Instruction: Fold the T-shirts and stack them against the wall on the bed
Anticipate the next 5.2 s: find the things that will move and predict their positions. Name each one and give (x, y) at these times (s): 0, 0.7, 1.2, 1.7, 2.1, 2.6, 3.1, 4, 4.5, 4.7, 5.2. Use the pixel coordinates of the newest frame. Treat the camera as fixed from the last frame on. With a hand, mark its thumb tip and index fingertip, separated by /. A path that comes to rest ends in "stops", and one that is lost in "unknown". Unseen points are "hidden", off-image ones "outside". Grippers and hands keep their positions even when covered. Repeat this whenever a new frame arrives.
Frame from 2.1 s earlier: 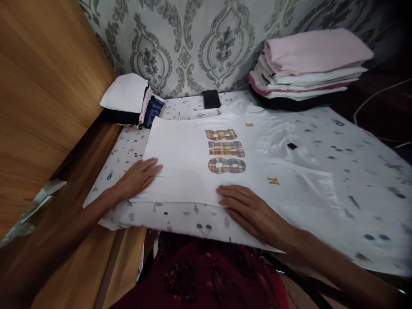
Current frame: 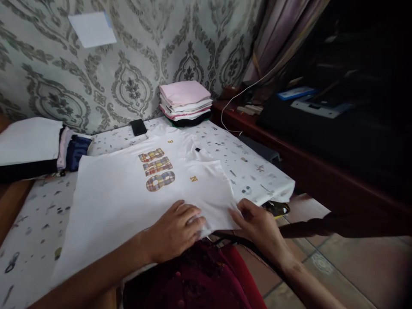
left hand: (198, 232)/(206, 223) (180, 163)/(181, 153) (115, 153)/(116, 149) (101, 159)/(103, 161) (91, 179)/(98, 179) (83, 183)/(90, 180) (75, 186)/(84, 184) (101, 177)/(94, 170) (96, 179)/(90, 171) stops
right hand: (228, 207)/(240, 216) (201, 154)/(201, 158) (166, 129)/(166, 127) unknown

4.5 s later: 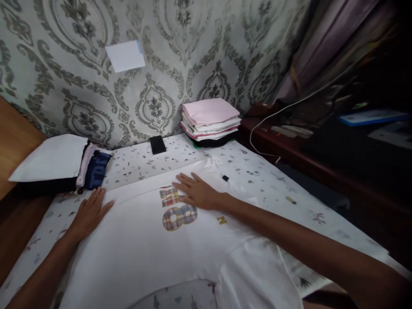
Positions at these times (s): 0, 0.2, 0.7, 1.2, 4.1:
white T-shirt with plaid letters: (178, 215) (178, 215) (178, 215) (178, 215) (174, 201)
left hand: (109, 202)/(104, 190) (109, 201)/(104, 190) (108, 202)/(102, 191) outside/(117, 272) (90, 227)/(91, 227)
right hand: (180, 196)/(174, 182) (190, 179)/(187, 168) (211, 163)/(212, 155) (289, 281)/(265, 256) (209, 173)/(212, 175)

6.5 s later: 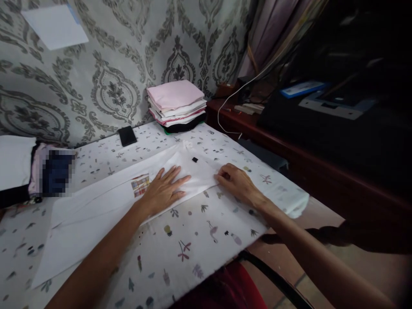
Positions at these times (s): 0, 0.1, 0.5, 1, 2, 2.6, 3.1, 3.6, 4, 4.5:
left hand: (185, 192)/(189, 177) (185, 192)/(190, 178) (190, 203)/(196, 192) (168, 214)/(177, 209) (112, 246)/(123, 236) (57, 235)/(65, 225) (85, 213)/(86, 197) (94, 209)/(102, 193) (71, 216)/(76, 201) (54, 204)/(57, 201)
right hand: (215, 176)/(219, 179) (214, 177)/(218, 180) (216, 177)/(218, 179) (213, 177)/(217, 181) (177, 200)/(173, 200) (139, 240)/(126, 233) (139, 234)/(131, 225) (152, 207)/(144, 199) (158, 185)/(155, 171) (83, 261)/(89, 254)

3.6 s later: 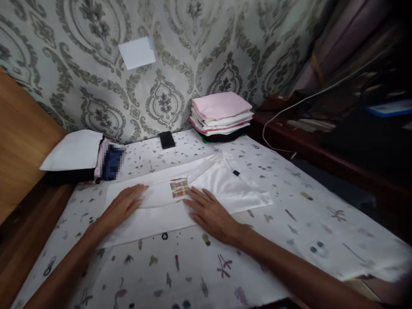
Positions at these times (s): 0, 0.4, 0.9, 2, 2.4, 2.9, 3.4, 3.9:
white T-shirt with plaid letters: (181, 194) (181, 194) (182, 194) (188, 192) (197, 190) (195, 191) (202, 188) (204, 189)
left hand: (140, 200)/(145, 188) (120, 201)/(123, 189) (108, 188)/(109, 186) (164, 162)/(162, 160) (182, 170)/(181, 170) (174, 174)/(177, 166) (182, 212)/(181, 194) (148, 173)/(148, 174)
right hand: (191, 213)/(184, 202) (197, 192)/(194, 177) (130, 244)/(134, 240) (174, 222)/(170, 214) (191, 222)/(183, 206) (192, 220)/(186, 208) (174, 180)/(170, 175) (159, 199)/(159, 184)

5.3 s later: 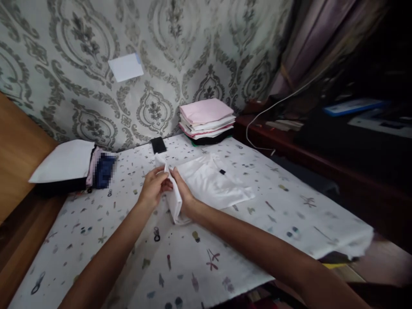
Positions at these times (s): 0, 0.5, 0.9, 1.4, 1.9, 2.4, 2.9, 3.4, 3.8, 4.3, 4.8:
white T-shirt with plaid letters: (196, 185) (214, 183) (220, 182) (220, 177) (217, 179) stops
left hand: (170, 172)/(168, 167) (224, 159)/(217, 154) (227, 157)/(226, 158) (233, 178)/(238, 170) (246, 200)/(243, 185) (184, 156)/(185, 156) (189, 153)/(189, 159) (205, 215)/(206, 216) (199, 218)/(205, 215) (197, 227)/(203, 219) (223, 216)/(220, 200)
right hand: (172, 164)/(158, 173) (230, 146)/(217, 155) (233, 147)/(221, 154) (230, 169)/(225, 153) (225, 164)/(215, 156) (207, 166)/(205, 159) (204, 168)/(203, 160) (204, 169)/(202, 161) (182, 169)/(178, 165) (180, 169)/(178, 164) (183, 165)/(179, 161)

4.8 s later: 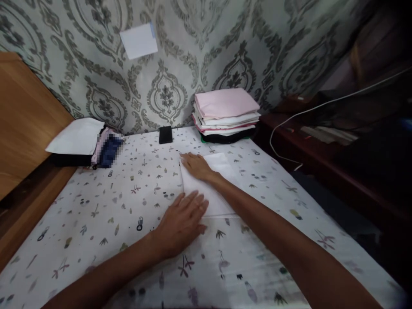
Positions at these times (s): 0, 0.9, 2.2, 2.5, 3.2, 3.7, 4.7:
white T-shirt with plaid letters: (209, 185) (199, 182) (228, 102) (230, 102) stops
white T-shirt: (77, 136) (77, 136) (77, 136) (77, 136) (77, 136) (76, 136) (153, 196)
left hand: (206, 226)/(208, 207) (167, 174)/(169, 175) (203, 103)/(199, 96) (202, 99)/(198, 94) (120, 144)/(123, 141) (85, 146)/(90, 148) (122, 182)/(127, 181)
right hand: (182, 160)/(180, 155) (216, 165)/(221, 164) (252, 96)/(252, 91) (216, 95)/(218, 89) (210, 102)/(210, 98) (156, 152)/(151, 148) (18, 131)/(72, 125)

